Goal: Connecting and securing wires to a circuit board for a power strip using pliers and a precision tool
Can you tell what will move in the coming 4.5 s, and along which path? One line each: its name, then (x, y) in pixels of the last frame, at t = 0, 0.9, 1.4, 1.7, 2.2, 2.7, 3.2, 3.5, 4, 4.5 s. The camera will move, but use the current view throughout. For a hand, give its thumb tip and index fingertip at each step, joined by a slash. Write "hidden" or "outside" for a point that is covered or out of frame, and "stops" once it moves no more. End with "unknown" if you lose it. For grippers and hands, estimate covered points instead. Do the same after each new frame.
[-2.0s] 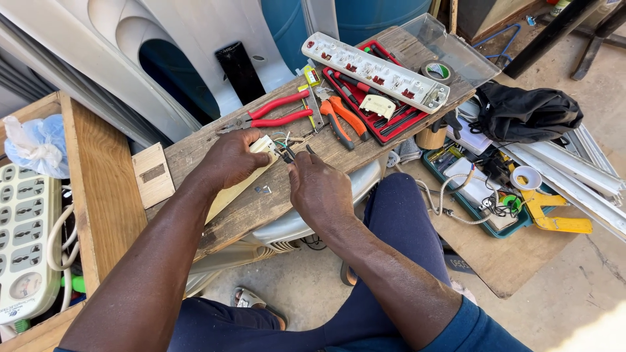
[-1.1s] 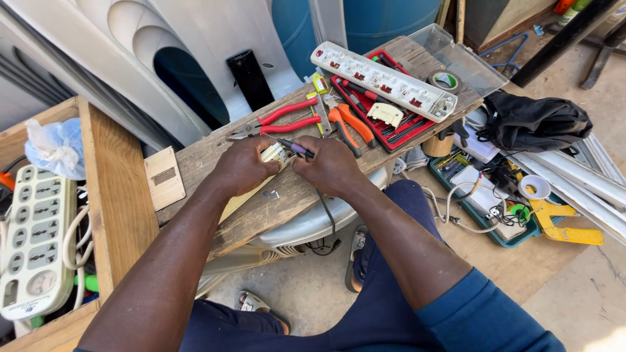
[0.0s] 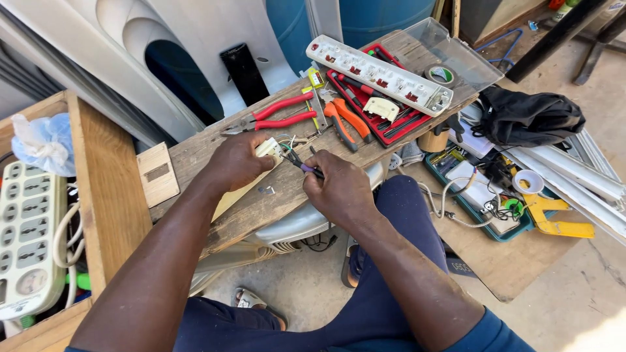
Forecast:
small purple-handled precision cutters: (304, 166) (296, 163) (297, 165) (294, 159) (296, 164) (294, 159) stops
right hand: (308, 177)/(307, 168) (300, 173)/(302, 170) (295, 170)/(306, 170) (291, 162)/(308, 172) (286, 165)/(306, 168) (292, 163)/(305, 171) (290, 160)/(304, 168) (292, 167)/(306, 167) (287, 158)/(308, 168) (291, 166)/(305, 164)

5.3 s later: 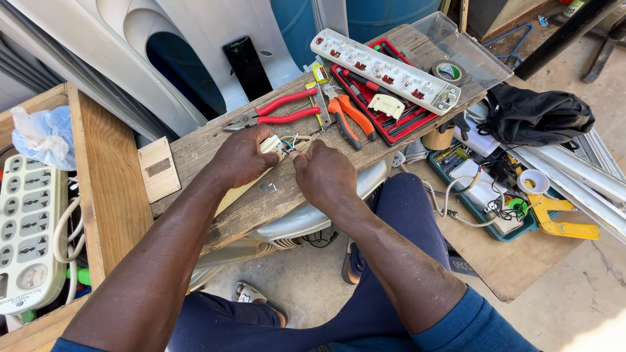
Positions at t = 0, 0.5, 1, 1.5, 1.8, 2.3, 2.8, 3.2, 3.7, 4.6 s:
cream power strip base with exposed circuitry: (240, 189) (238, 187) (237, 192) (222, 202) (223, 201) (222, 201) (220, 199) stops
small purple-handled precision cutters: (293, 154) (296, 156) (296, 156) (316, 139) (304, 149) (302, 145) (307, 137) (310, 130) (324, 150) (297, 128)
left hand: (283, 158)/(279, 147) (283, 156)/(278, 145) (288, 157)/(282, 148) (283, 175)/(278, 151) (290, 182)/(270, 149) (293, 181)/(274, 150) (292, 180)/(271, 144) (300, 180)/(279, 152) (296, 172)/(281, 146) (298, 188)/(281, 154)
right hand: (296, 154)/(310, 166) (293, 164)/(307, 165) (295, 156)/(311, 166) (308, 147)/(303, 145) (297, 157)/(302, 161) (300, 152)/(303, 161) (303, 148)/(297, 150) (314, 137)/(301, 136) (321, 157)/(319, 159) (291, 141)/(293, 130)

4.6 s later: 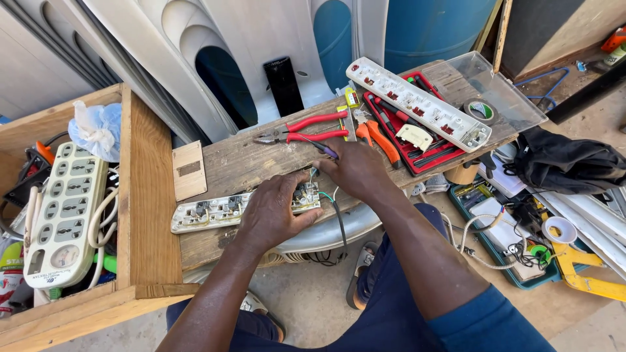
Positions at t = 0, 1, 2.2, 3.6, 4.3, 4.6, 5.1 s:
cream power strip base with exposed circuitry: (245, 206) (246, 212) (244, 213) (265, 196) (258, 192) stops
small purple-handled precision cutters: (326, 150) (337, 181) (335, 180) (333, 189) (326, 183) (323, 181) (319, 175)
left hand: (320, 208)/(307, 173) (318, 215)/(301, 174) (313, 213)/(296, 191) (298, 162)/(306, 164) (299, 173)/(300, 168) (298, 169)/(303, 159) (298, 167)/(304, 156)
right hand: (319, 162)/(321, 151) (345, 185)/(339, 188) (346, 186)/(340, 189) (343, 197)/(343, 193) (331, 190)/(330, 184) (326, 191)/(326, 183) (324, 184)/(325, 183)

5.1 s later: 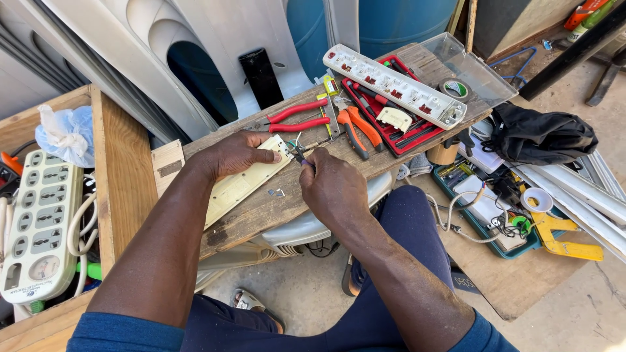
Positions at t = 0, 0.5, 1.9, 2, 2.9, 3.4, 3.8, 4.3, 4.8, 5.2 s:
right hand: (308, 169)/(309, 169) (305, 168)/(310, 172) (308, 164)/(313, 167) (304, 166)/(307, 166) (305, 169)/(300, 166) (304, 164)/(302, 161) (304, 165)/(301, 158) (305, 163)/(310, 153) (305, 165)/(303, 154) (304, 169)/(298, 154)

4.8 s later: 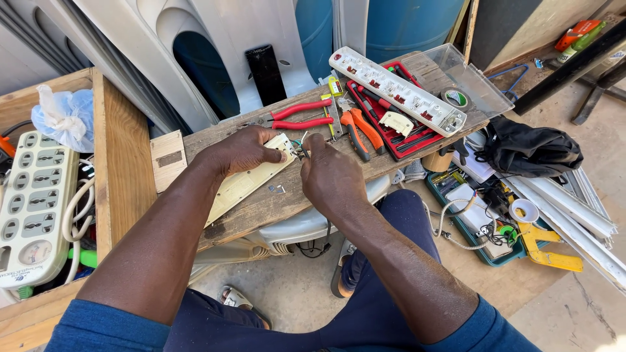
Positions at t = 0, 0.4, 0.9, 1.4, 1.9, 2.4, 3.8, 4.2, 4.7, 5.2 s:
cream power strip base with exposed circuitry: (246, 181) (247, 180) (247, 180) (249, 180) (249, 180) (249, 180) (230, 193) stops
small purple-handled precision cutters: (306, 154) (302, 157) (303, 157) (303, 156) (302, 156) (309, 160) (299, 140) (307, 126) (312, 109) (320, 151)
dark power cord with colored leads: (329, 229) (329, 229) (329, 229) (329, 229) (329, 229) (329, 229) (329, 229) (329, 229) (329, 229) (320, 197)
short white wire piece: hidden hidden hidden hidden hidden (306, 137) (300, 149) (302, 135) (308, 119) (309, 123)
left hand: (288, 158)/(287, 152) (287, 159)/(286, 153) (287, 158)/(290, 152) (288, 160)/(291, 153) (289, 159)/(291, 151) (288, 159)/(291, 153) (295, 186)/(294, 156) stops
right hand: (309, 163)/(307, 152) (308, 167)/(303, 152) (309, 165)/(310, 149) (311, 162)/(311, 147) (310, 163)/(299, 135) (311, 165)/(310, 150) (306, 150)/(298, 144) (308, 141)/(304, 137) (318, 124)/(310, 106) (313, 163)/(316, 164)

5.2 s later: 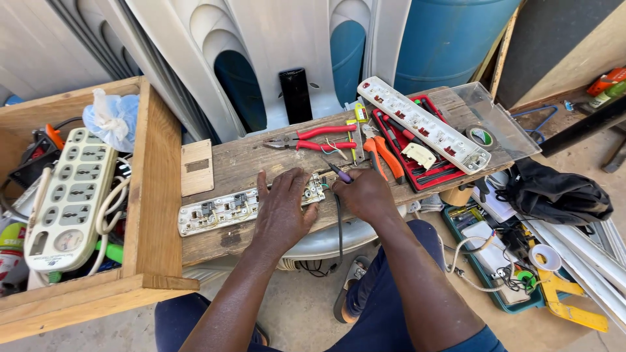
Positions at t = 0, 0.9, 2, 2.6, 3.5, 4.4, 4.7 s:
dark power cord with colored leads: (340, 223) (346, 213) (350, 213) (359, 211) (350, 209) (346, 214) (348, 214)
left hand: (313, 203)/(309, 176) (316, 194)/(312, 177) (325, 172)/(314, 176) (323, 176)/(334, 166) (330, 161)/(323, 181) (323, 168)/(323, 171) (323, 174)/(315, 184)
right hand: (333, 185)/(336, 187) (328, 179)/(326, 176) (333, 176)/(330, 176) (336, 173)/(333, 175) (334, 174)/(332, 172) stops

